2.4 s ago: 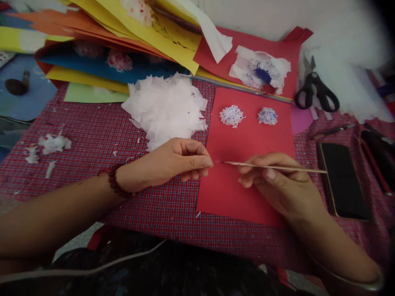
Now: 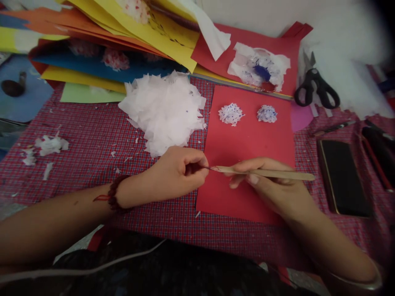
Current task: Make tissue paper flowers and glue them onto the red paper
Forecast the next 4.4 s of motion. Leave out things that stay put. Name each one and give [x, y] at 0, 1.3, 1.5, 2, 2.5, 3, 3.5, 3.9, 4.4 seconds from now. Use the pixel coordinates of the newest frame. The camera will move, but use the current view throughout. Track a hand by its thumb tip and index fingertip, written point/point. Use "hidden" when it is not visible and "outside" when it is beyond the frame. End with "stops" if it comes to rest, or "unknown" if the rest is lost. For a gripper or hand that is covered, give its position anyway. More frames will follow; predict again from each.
wooden craft stick with paint-stained tip: [263, 173] [252, 165] [256, 166] [250, 166] [269, 158] [265, 162] [264, 167] [261, 163] [259, 162]
left hand: [203, 173]/[202, 179] [203, 167]/[200, 180] [198, 159]/[197, 170] [193, 159]/[186, 175] [207, 155]/[205, 156] [209, 153]/[206, 169] [205, 162]/[203, 171] [203, 168]/[203, 177] [209, 169]/[189, 182]
right hand: [244, 177]/[236, 169] [249, 159]/[236, 160] [249, 163]/[234, 156] [263, 154]/[245, 156] [274, 152]/[258, 150] [266, 156]/[252, 153] [257, 166]/[247, 159] [258, 161]/[247, 157] [253, 158]/[246, 158]

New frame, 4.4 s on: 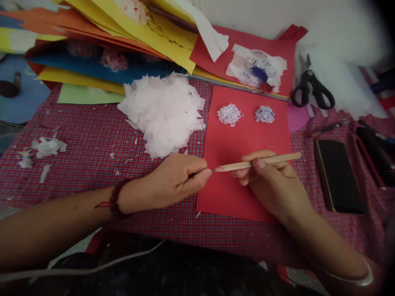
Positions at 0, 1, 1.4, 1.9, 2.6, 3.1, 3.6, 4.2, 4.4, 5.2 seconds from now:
wooden craft stick with paint-stained tip: [258, 162] [259, 169] [261, 165] [263, 173] [262, 173] [281, 162] [251, 181] [243, 182] [245, 172] [291, 148]
left hand: [209, 170]/[190, 183] [203, 173]/[203, 176] [203, 169]/[205, 178] [203, 170]/[199, 176] [197, 166]/[203, 175] [213, 171]/[211, 175] [221, 192]/[188, 193] [214, 182]/[194, 192] [220, 181]/[205, 195] [262, 153]/[250, 179]
right hand: [253, 158]/[245, 159] [248, 169]/[239, 164] [255, 167]/[246, 161] [253, 174]/[246, 172] [250, 174]/[243, 166] [276, 154]/[264, 174] [219, 199]/[227, 195] [212, 187]/[219, 190] [221, 183]/[222, 186] [267, 149]/[254, 154]

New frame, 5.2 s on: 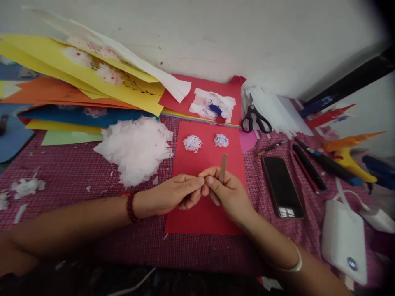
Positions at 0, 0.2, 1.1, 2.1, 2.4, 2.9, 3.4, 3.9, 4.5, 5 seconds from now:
wooden craft stick with paint-stained tip: [222, 174] [223, 179] [217, 189] [221, 180] [223, 184] [226, 188] [229, 196] [224, 202] [225, 191] [224, 182]
left hand: [205, 179]/[200, 200] [203, 179]/[190, 202] [207, 185]/[192, 205] [209, 191]/[194, 210] [207, 193]/[195, 214] [206, 197]/[186, 217] [206, 191]/[190, 215] [210, 195]/[191, 219] [208, 196]/[187, 218] [202, 200]/[200, 215]
right hand: [206, 176]/[201, 180] [203, 183]/[201, 178] [210, 186]/[210, 194] [203, 188]/[206, 192] [202, 194]/[206, 196] [201, 195]/[205, 198] [206, 193]/[207, 198] [210, 196]/[213, 201] [204, 193]/[211, 200] [206, 185]/[208, 191]

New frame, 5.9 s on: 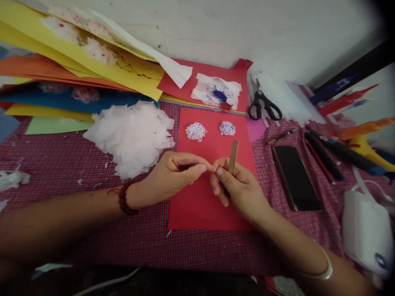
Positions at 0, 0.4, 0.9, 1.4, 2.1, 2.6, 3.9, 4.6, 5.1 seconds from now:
wooden craft stick with paint-stained tip: [232, 166] [233, 169] [227, 174] [232, 169] [234, 174] [247, 165] [228, 186] [258, 139] [260, 137]
left hand: [205, 167]/[212, 173] [213, 178]/[211, 178] [211, 175]/[207, 183] [210, 175]/[200, 175] [210, 184]/[188, 183] [227, 226]/[211, 219] unknown
right hand: [215, 165]/[212, 172] [212, 172]/[218, 176] [205, 184]/[218, 184] [209, 175]/[213, 177] [213, 181]/[215, 187] [228, 164]/[224, 171] [214, 178]/[202, 177] [253, 133]/[246, 138] [256, 130]/[248, 135]

